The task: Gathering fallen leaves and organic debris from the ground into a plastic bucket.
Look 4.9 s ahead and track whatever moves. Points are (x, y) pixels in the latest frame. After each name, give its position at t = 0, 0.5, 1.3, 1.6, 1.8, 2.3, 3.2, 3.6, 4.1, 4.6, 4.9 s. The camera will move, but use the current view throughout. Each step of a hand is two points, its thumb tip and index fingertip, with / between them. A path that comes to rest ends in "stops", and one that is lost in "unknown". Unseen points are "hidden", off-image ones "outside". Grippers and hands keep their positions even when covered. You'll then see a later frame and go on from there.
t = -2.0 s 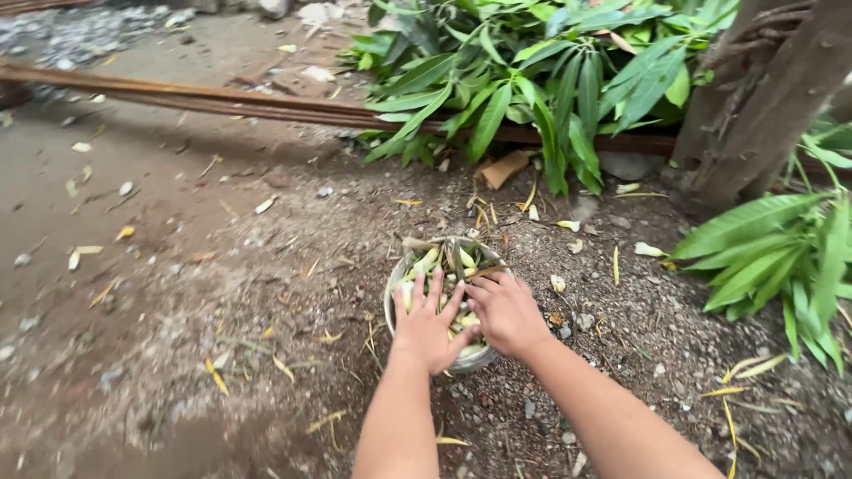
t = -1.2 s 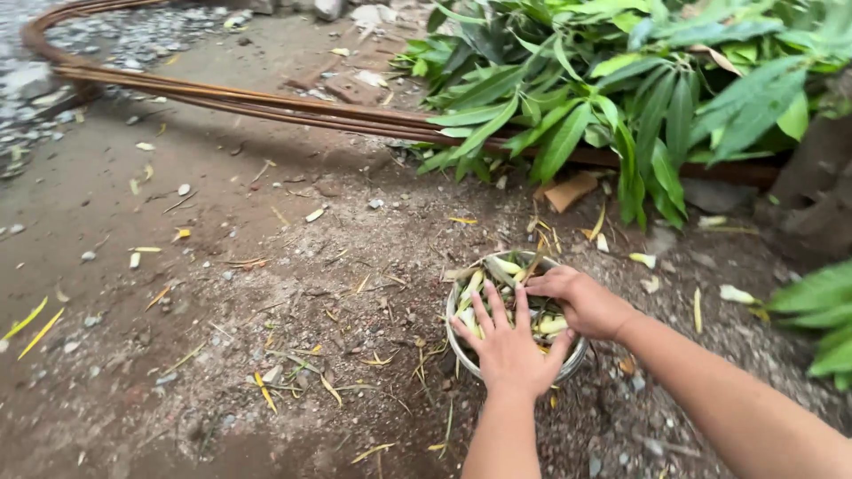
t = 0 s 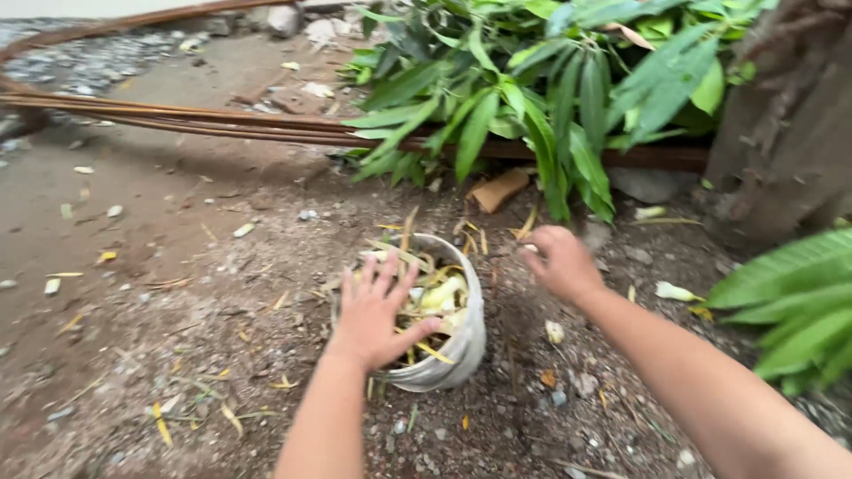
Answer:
left hand: (437, 321)/(414, 261) (430, 316)/(405, 258) (435, 310)/(410, 248) (437, 305)/(412, 247) (439, 303)/(414, 245) (438, 298)/(412, 243) (469, 289)/(456, 238) (479, 305)/(470, 260) (479, 301)/(476, 253) (481, 299)/(470, 257) (478, 298)/(464, 253)
right hand: (522, 252)/(526, 245) (674, 318)/(670, 307) (613, 301)/(594, 285) (600, 271)/(590, 270) (591, 262)/(586, 257) (554, 248)/(558, 243) (479, 280)/(464, 261) (488, 299)/(476, 289) (531, 351)/(556, 348) (566, 286)/(563, 289) (508, 238)/(507, 229)

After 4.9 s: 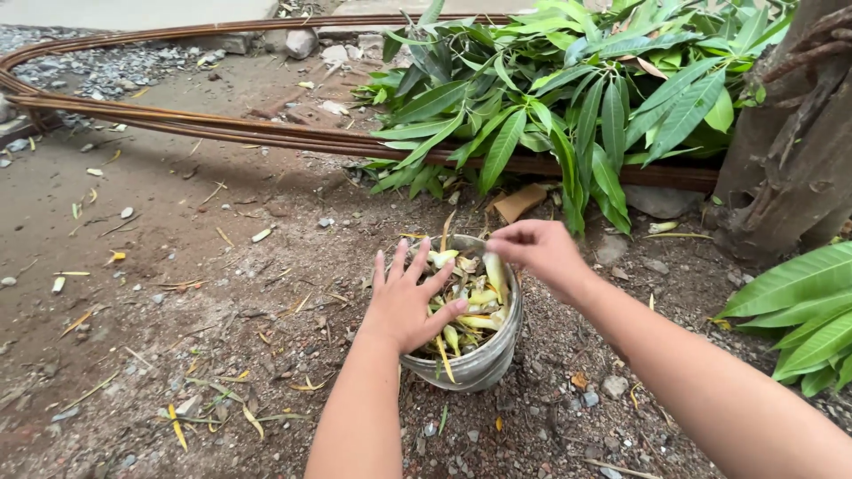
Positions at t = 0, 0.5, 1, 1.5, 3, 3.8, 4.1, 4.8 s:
white plastic bucket: (455, 313) (453, 295) (385, 240) (360, 262) (348, 249) (228, 291) (63, 352) (48, 353)
left hand: (463, 303)/(450, 262) (435, 267)/(422, 272) (370, 240)/(344, 215) (324, 272)/(288, 257) (321, 269)/(311, 268) (189, 326)/(193, 322) (18, 399)/(28, 390) (32, 391)/(31, 398)
right hand: (492, 248)/(490, 241) (491, 247)/(503, 263) (440, 224)/(443, 237) (411, 242)/(417, 253) (518, 221)/(525, 214) (200, 239)/(200, 225) (186, 257)/(198, 246) (225, 347)/(248, 308)

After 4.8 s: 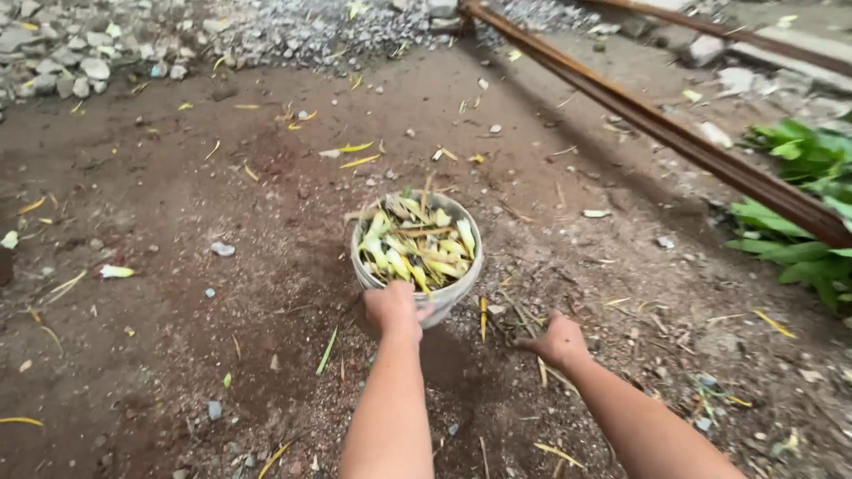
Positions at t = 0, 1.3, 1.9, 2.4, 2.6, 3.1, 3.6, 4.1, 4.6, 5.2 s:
white plastic bucket: (417, 253) (437, 259) (432, 260) (325, 285) (275, 308) (248, 337) (240, 345) (228, 357) (216, 358) (218, 358)
narrow orange-yellow leaf: (274, 459) (274, 459) (274, 459) (274, 459) (274, 459) (274, 459) (274, 459) (274, 459) (305, 424) hidden
left hand: (406, 287)/(394, 285) (424, 286)/(403, 278) (419, 298)/(402, 283) (316, 332)/(297, 325) (268, 357)/(247, 352) (242, 395)/(222, 393) (237, 401)/(215, 402) (228, 412)/(205, 414) (218, 413)/(199, 418) (216, 411)/(196, 416)
right hand: (516, 346)/(550, 321) (540, 256)/(557, 248) (454, 280)/(441, 270) (434, 251)/(429, 229) (413, 282)/(408, 255) (398, 325)/(369, 319) (400, 327)/(377, 328) (353, 369)/(342, 359) (347, 390)/(336, 392) outside

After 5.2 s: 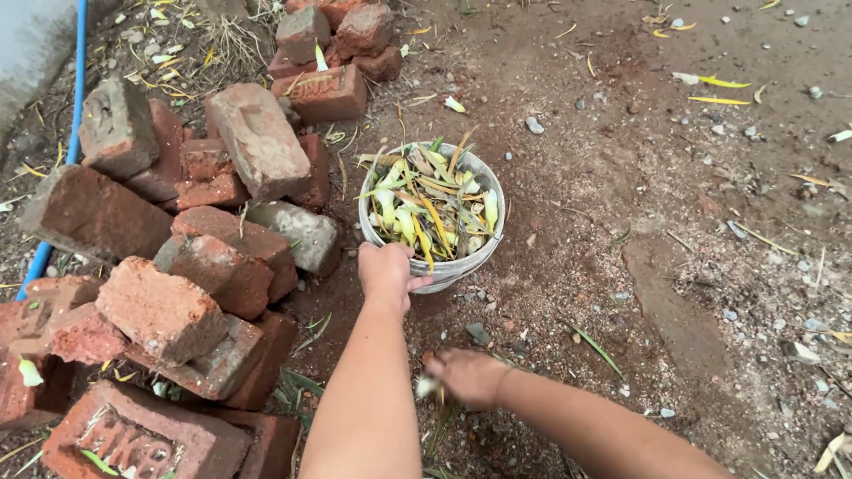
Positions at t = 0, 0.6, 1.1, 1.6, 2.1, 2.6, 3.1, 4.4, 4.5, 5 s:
white plastic bucket: (431, 216) (449, 215) (510, 220) (509, 214) (519, 219) (586, 246) (595, 261) (538, 138) (534, 123) (546, 109)
white trumpet flower: (427, 386) (557, 260) (492, 220) (492, 209) (521, 215) (617, 244) (617, 260) (541, 123) (537, 112) (542, 102)
thin dark green leaf: (595, 347) (595, 347) (595, 347) (536, 356) (688, 230) hidden hidden hidden hidden hidden
long yellow-green leaf: (724, 82) (724, 82) (724, 82) (724, 82) (724, 82) (724, 82) (724, 82) (724, 82) outside hidden
left hand: (406, 250)/(393, 243) (423, 247)/(411, 237) (479, 247)/(467, 236) (478, 243)/(464, 229) (489, 243)/(476, 228) (547, 271)/(537, 254) (558, 283)/(549, 268) (514, 148)/(505, 143) (511, 142)/(501, 139) (520, 126)/(508, 127)
right hand: (448, 386)/(432, 366) (561, 266)/(561, 258) (563, 217)/(578, 166) (540, 378)/(557, 368) (674, 236)/(678, 252) (620, 298)/(651, 262) (627, 304)/(680, 287) (735, 194)/(731, 188) (754, 202)/(751, 196) (727, 240)/(733, 229)

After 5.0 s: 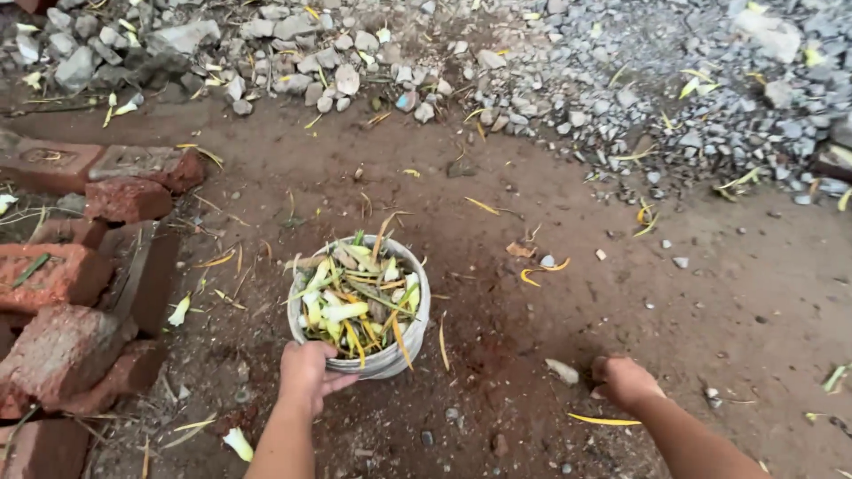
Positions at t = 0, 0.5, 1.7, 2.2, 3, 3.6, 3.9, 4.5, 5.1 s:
white plastic bucket: (358, 306) (380, 292) (390, 304) (373, 290) (322, 245) (333, 227) (330, 222) (331, 218) (324, 230)
white trumpet flower: (345, 311) (367, 295) (383, 304) hidden hidden hidden hidden hidden hidden
long yellow leaf: (603, 420) (603, 420) (444, 306) hidden hidden hidden hidden hidden hidden
left hand: (325, 348)/(316, 340) (327, 296)/(311, 292) (321, 297)/(312, 245) (316, 292)/(295, 241) (277, 262)/(227, 229) (295, 244)/(249, 220) (290, 241)/(243, 219) (292, 240)/(250, 211) (307, 255)/(245, 240)
right hand: (596, 395)/(599, 378) (627, 376)/(624, 362) (457, 281)/(457, 292) (498, 226)/(504, 232) (490, 346)/(501, 346) (398, 189)/(397, 183) (461, 258)/(454, 250) (445, 254)/(451, 256) (467, 214)/(465, 194)

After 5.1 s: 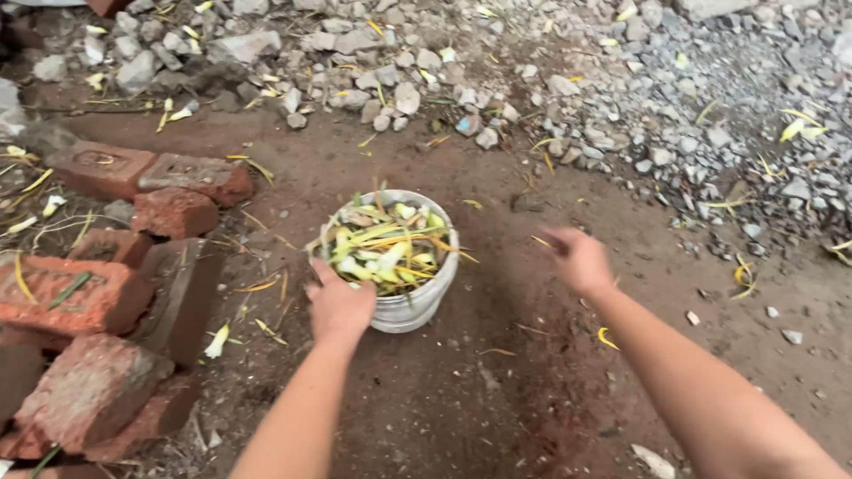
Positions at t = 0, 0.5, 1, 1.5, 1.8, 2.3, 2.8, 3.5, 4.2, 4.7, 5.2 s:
white plastic bucket: (390, 259) (420, 252) (420, 252) (420, 252) (420, 252) (420, 252) (420, 252) (412, 285) (360, 190) (374, 191) (372, 189)
thin pale yellow leaf: (541, 241) (541, 241) (541, 241) (541, 241) (541, 241) (541, 241) (559, 236) (400, 222) hidden hidden hidden
left hand: (368, 285)/(305, 262) (369, 234)/(338, 190) (375, 229)/(348, 186) (371, 233)/(343, 193) (374, 234)/(349, 195) (385, 230)/(356, 197) (392, 237)/(358, 204) (361, 260)/(364, 237) (327, 200)/(321, 191) (345, 210)/(323, 193) (339, 208)/(316, 191)
right hand: (544, 250)/(542, 227) (625, 336)/(617, 319) (619, 332)/(617, 322) (618, 309)/(617, 308) (628, 302)/(632, 297) (618, 280)/(618, 275) (586, 267)/(584, 271) (443, 246)/(439, 241) (474, 163)/(484, 154) (501, 239)/(503, 236) (456, 271)/(470, 268)

